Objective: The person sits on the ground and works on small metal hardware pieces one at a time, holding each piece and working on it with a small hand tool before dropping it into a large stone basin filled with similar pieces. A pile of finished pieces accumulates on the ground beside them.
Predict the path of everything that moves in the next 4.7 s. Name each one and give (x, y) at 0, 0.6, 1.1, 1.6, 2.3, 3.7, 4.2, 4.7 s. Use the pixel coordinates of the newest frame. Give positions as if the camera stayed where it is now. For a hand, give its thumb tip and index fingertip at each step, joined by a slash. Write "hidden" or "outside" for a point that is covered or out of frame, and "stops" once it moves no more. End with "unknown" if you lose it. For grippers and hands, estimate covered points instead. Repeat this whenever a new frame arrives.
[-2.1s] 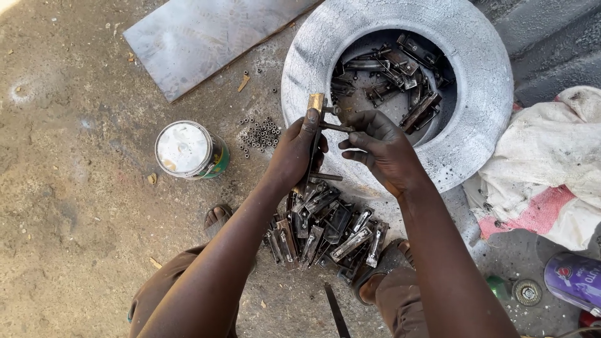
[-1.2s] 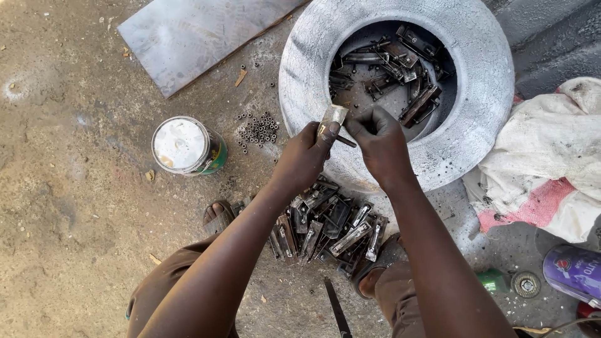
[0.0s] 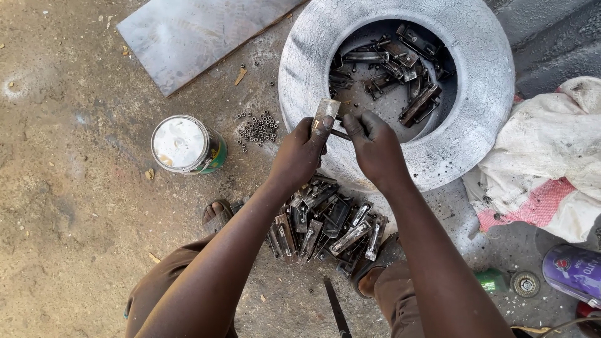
metal bracket with bolts: (319, 134) (319, 135) (320, 135) (321, 136) (324, 138) (282, 130) stops
left hand: (327, 118)/(323, 132) (329, 119)/(323, 133) (327, 119)/(323, 133) (328, 120)/(323, 134) (331, 122)/(325, 135) (256, 98)/(276, 118) stops
right hand: (345, 121)/(345, 120) (347, 125)/(351, 117) (344, 126)/(349, 117) (348, 119)/(352, 124) (344, 122)/(357, 116) (322, 151)/(326, 145) (315, 153)/(320, 148) (320, 154)/(326, 148)

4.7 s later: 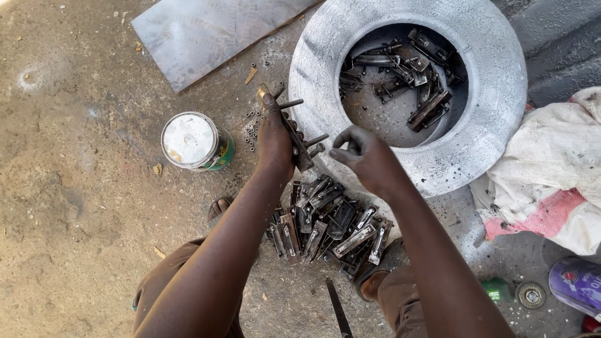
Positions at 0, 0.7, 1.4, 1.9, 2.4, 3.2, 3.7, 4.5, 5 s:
metal bracket with bolts: (290, 130) (293, 129) (296, 130) (303, 133) (303, 132) (301, 130) (298, 129) hidden hidden
handful of small metal nuts: hidden hidden hidden hidden hidden (347, 153) (345, 153) (367, 148) hidden
left hand: (266, 99)/(284, 117) (274, 98)/(287, 117) (278, 97)/(290, 116) (291, 99)/(298, 120) (293, 100)/(298, 122) (289, 99)/(297, 119) (284, 98)/(293, 117) (363, 193)/(347, 176) (329, 144)/(317, 144)
right hand: (329, 155)/(335, 150) (322, 151)/(322, 156) (327, 152)/(320, 158) (330, 155)/(324, 162) (328, 162)/(322, 162) (324, 156)/(331, 153) (328, 162)/(330, 153) (370, 127)/(363, 133) (307, 145)/(301, 148)

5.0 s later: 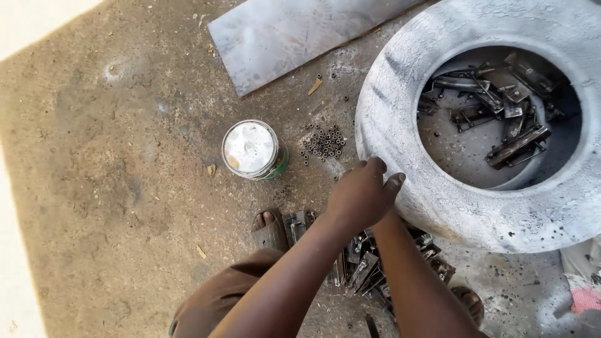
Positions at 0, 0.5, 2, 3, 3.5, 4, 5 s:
metal bracket with bolts: hidden hidden (432, 133) (409, 172) (402, 168) (390, 162) (392, 162)
left hand: (396, 178)/(379, 173) (395, 176)/(382, 173) (399, 139)/(387, 139) (402, 144)/(409, 153) (435, 153)/(404, 152) (422, 143)/(382, 149) (423, 142)/(386, 148)
right hand: (362, 167)/(354, 169) (385, 148)/(378, 154) (471, 113)/(471, 92) (422, 188)/(416, 172) (420, 192)/(425, 169) (423, 194)/(418, 182) (431, 190)/(427, 181)

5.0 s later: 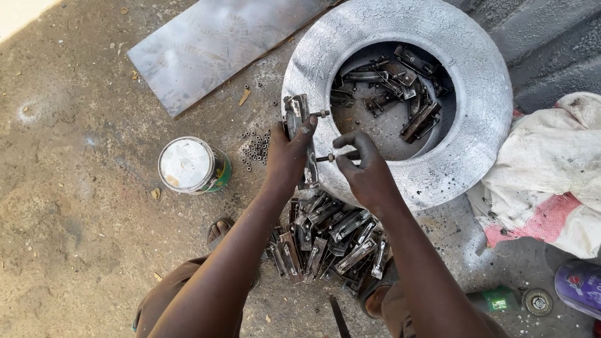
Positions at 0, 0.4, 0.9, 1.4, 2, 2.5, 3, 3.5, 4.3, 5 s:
metal bracket with bolts: (302, 141) (303, 141) (303, 142) (302, 141) (301, 140) (302, 141) (298, 141) (323, 155) stops
left hand: (317, 118)/(300, 132) (319, 119)/(301, 132) (318, 119)/(301, 132) (317, 118)/(300, 131) (314, 118)/(299, 130) (316, 120)/(301, 131) (311, 116)/(299, 130) (346, 140)/(323, 145) stops
right hand: (339, 158)/(335, 152) (338, 159)/(335, 155) (335, 160)/(334, 154) (334, 160)/(332, 154) (333, 157)/(333, 150) (334, 157)/(335, 152) (335, 154)/(334, 148) (357, 137)/(350, 145) (353, 144)/(355, 136) (356, 142)/(353, 139)

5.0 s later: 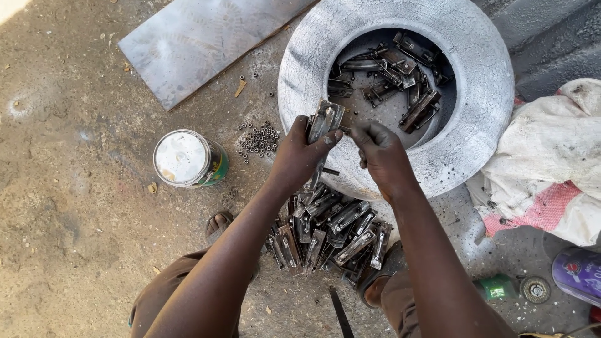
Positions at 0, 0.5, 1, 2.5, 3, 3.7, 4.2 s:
left hand: (344, 133)/(319, 137) (343, 133)/(319, 136) (345, 132)/(320, 134) (335, 132)/(323, 149) (341, 127)/(323, 141) stops
right hand: (356, 132)/(353, 130) (355, 130)/(352, 130) (356, 127)/(349, 135) (340, 135)/(349, 132) (349, 131)/(353, 129) (352, 131)/(352, 130) (356, 130)/(353, 135)

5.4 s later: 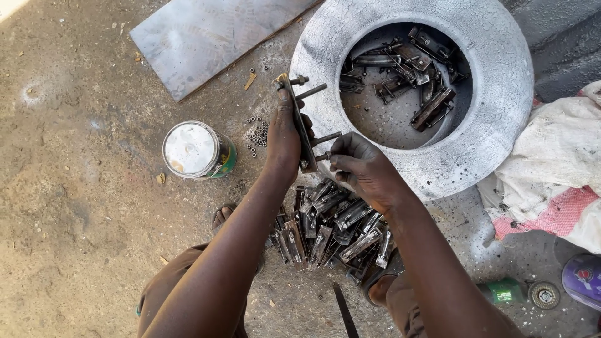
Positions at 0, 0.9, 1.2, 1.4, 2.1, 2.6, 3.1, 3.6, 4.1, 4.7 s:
metal bracket with bolts: (299, 124) (296, 126) (297, 126) (296, 127) (295, 126) (294, 127) (297, 126) (300, 125) (333, 139) (333, 137)
left hand: (280, 95)/(302, 107) (270, 97)/(299, 109) (271, 97)/(300, 109) (271, 97)/(300, 109) (271, 98)/(300, 111) (269, 98)/(299, 110) (277, 96)/(303, 109) (282, 95)/(307, 107) (341, 125)/(337, 140) (338, 121)/(336, 138)
right hand: (333, 154)/(332, 149) (331, 152)/(323, 142) (332, 154)/(323, 142) (332, 154)/(323, 142) (337, 148)/(328, 149) (335, 149)/(331, 145) (332, 153)/(330, 154) (334, 156)/(334, 161) (371, 135)/(366, 120) (358, 147)/(364, 126)

